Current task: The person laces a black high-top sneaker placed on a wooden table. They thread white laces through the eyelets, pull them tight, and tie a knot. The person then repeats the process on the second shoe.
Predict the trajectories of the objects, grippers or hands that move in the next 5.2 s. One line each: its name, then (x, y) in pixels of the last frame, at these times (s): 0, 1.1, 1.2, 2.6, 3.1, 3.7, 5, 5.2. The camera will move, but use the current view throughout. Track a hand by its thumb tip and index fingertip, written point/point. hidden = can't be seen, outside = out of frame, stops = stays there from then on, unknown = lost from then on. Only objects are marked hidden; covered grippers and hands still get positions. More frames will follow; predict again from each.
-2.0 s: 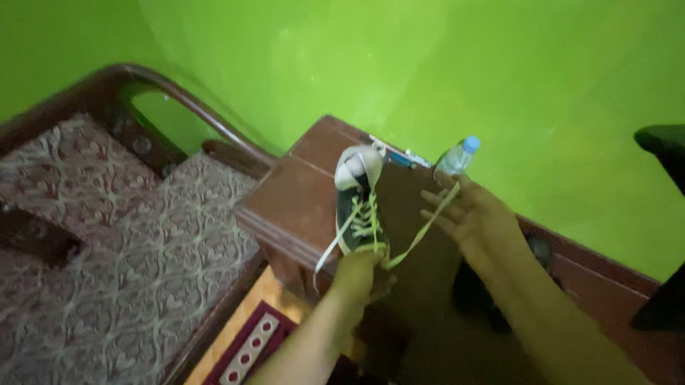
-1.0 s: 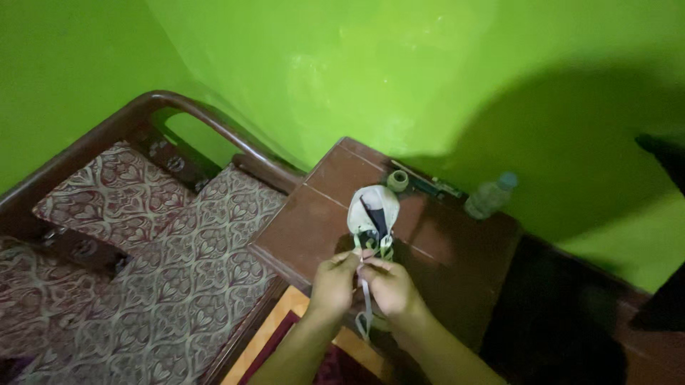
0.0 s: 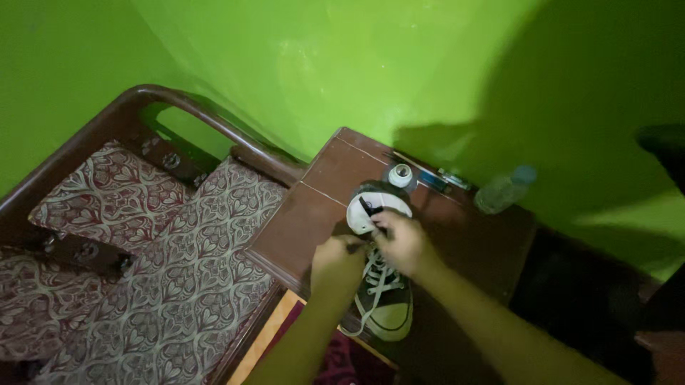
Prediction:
black high-top sneaker: (384, 267) (390, 284) (389, 315) hidden hidden outside (360, 289) (358, 291)
white shoelace: (378, 276) (397, 311) (393, 342) outside outside outside (362, 290) (362, 289)
left hand: (366, 246)/(364, 242) (368, 271)/(367, 260) (359, 281)/(352, 266) outside outside (320, 314)/(326, 297) (361, 238)/(349, 246) (349, 236)/(347, 239)
right hand: (376, 230)/(375, 221) (423, 231)/(416, 240) (437, 228)/(426, 229) (301, 333)/(289, 340) (299, 330)/(288, 340) (368, 262)/(358, 263) (368, 249)/(369, 243) (370, 255)/(370, 253)

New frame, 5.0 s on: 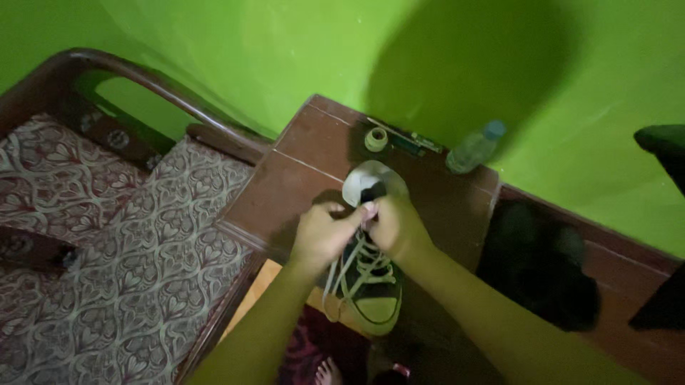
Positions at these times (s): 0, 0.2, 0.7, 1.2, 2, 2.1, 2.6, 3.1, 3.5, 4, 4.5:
black high-top sneaker: (371, 259) (372, 262) (370, 264) (366, 266) (391, 273) (391, 273) (391, 273) (391, 273) (391, 273) (392, 276) (381, 267)
white shoelace: (364, 263) (365, 262) (366, 249) (364, 253) (380, 254) (384, 252) (393, 252) (388, 251) (383, 247) (368, 239) (373, 251)
left hand: (362, 208)/(348, 218) (349, 207)/(345, 212) (336, 209)/(333, 217) (335, 213)/(335, 216) (335, 226)/(335, 242) (332, 229)/(333, 245) (329, 241)/(333, 251) (319, 243)/(319, 250) (324, 241)/(316, 223) (357, 242)/(371, 223) (337, 251)/(334, 239)
right hand: (368, 220)/(368, 214) (372, 226)/(372, 224) (431, 211)/(431, 204) (406, 186)/(409, 182) (333, 306)/(336, 307) (333, 294)/(331, 295) (343, 251)/(340, 264) (555, 186)/(544, 192) (601, 166)/(568, 146) (631, 161)/(623, 158) (529, 198)/(515, 196)

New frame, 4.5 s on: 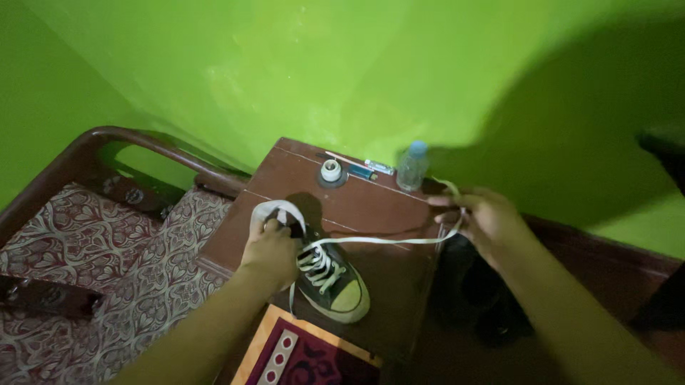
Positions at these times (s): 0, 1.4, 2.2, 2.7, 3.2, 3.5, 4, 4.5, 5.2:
black high-top sneaker: (317, 267) (318, 276) (334, 274) (326, 249) (310, 291) (316, 274) (322, 267) (318, 268) (322, 276)
white shoelace: (325, 257) (331, 281) (342, 277) (353, 281) (330, 282) (333, 269) (322, 268) (330, 262) (336, 270)
left hand: (295, 260)/(295, 250) (329, 249)/(331, 263) (340, 244)/(347, 250) (339, 241)/(334, 243) (312, 222)/(314, 221) (343, 283)/(300, 236) (348, 309)/(300, 258) (347, 309)/(301, 259) (310, 297)/(305, 293)
right hand: (458, 193)/(448, 193) (354, 252)/(350, 252) (349, 247)/(348, 244) (356, 242)/(355, 231) (331, 243)/(326, 236) (331, 223)/(329, 229) (349, 263)/(362, 273) (373, 228)/(385, 232) (384, 212)/(395, 217)

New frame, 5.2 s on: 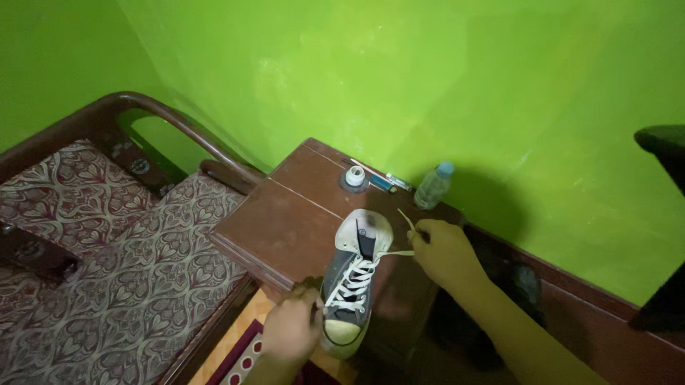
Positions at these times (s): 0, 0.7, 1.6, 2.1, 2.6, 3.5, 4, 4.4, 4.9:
black high-top sneaker: (352, 282) (352, 282) (344, 273) (347, 272) (346, 276) (333, 267) (337, 268) (346, 270) (353, 272)
white shoelace: (352, 280) (353, 271) (353, 268) (351, 269) (348, 281) (342, 302) (337, 289) (341, 284) (347, 282)
left hand: (321, 304)/(315, 299) (318, 212)/(321, 206) (317, 248)/(342, 226) (338, 238)/(338, 233) (322, 232)/(326, 229) (329, 237)/(336, 233) (329, 234)/(335, 233) (330, 241)/(336, 239) (326, 241)/(331, 241)
right hand: (409, 232)/(417, 239) (440, 216)/(438, 218) (430, 244)/(422, 262) (416, 259)/(403, 260) (353, 255)/(347, 258) (336, 253)/(340, 261) (336, 251)/(336, 252) (334, 255)/(334, 238) (343, 258)/(337, 257)

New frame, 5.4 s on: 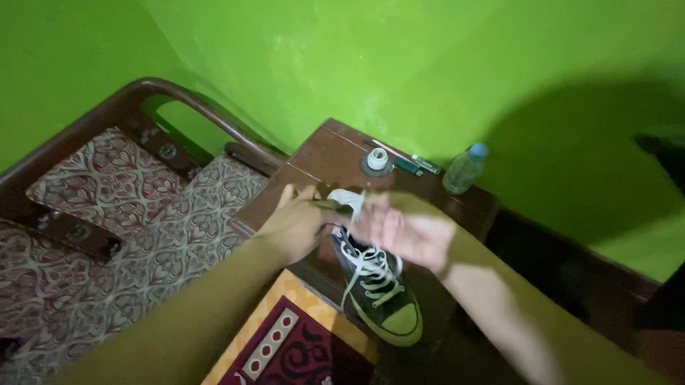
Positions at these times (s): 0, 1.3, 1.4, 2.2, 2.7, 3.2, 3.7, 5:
black high-top sneaker: (372, 272) (366, 258) (368, 250) (366, 274) (372, 268) (371, 266) (368, 265) (380, 273)
white shoelace: (372, 267) (366, 252) (365, 249) (369, 261) (374, 254) (376, 256) (379, 255) (384, 266)
left hand: (335, 232)/(346, 229) (326, 239)/(336, 229) (331, 246)/(343, 235) (327, 238)/(336, 236) (325, 240)/(333, 231) (368, 212)/(347, 219) (359, 214)/(358, 215) (374, 226)/(386, 229)
right hand: (372, 201)/(372, 212) (363, 280)/(367, 277) (363, 258)/(369, 261) (466, 138)/(445, 137) (565, 87)/(564, 67) (482, 179)/(469, 178) (460, 205)/(444, 214) (394, 233)/(392, 233)

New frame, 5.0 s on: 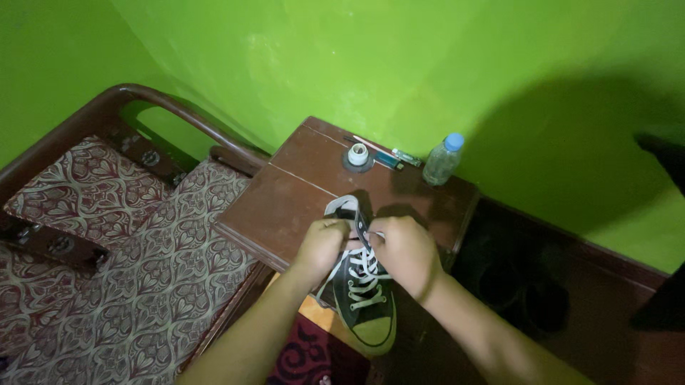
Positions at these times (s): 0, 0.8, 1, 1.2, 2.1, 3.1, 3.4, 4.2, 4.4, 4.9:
black high-top sneaker: (361, 278) (359, 294) (357, 283) (356, 289) (354, 283) (352, 275) (358, 276) (362, 279) (362, 279) (358, 266)
white shoelace: (363, 272) (359, 298) (360, 281) (360, 284) (356, 275) (355, 264) (360, 263) (366, 260) (361, 253) (361, 252)
left hand: (353, 231)/(365, 233) (356, 232)/(355, 219) (340, 228)/(333, 214) (337, 210)/(332, 190) (314, 271)/(331, 243) (319, 250)/(328, 233) (345, 258)/(330, 225) (340, 197)/(339, 185) (331, 229)/(324, 216) (350, 271)/(329, 255)
right hand: (372, 238)/(370, 237) (349, 234)/(344, 222) (347, 229)/(337, 209) (351, 241)/(345, 211) (364, 155)/(355, 167) (389, 157)/(384, 178) (397, 156)/(393, 178) (418, 159)/(421, 178) (419, 173)/(424, 188) (384, 251)/(391, 233)

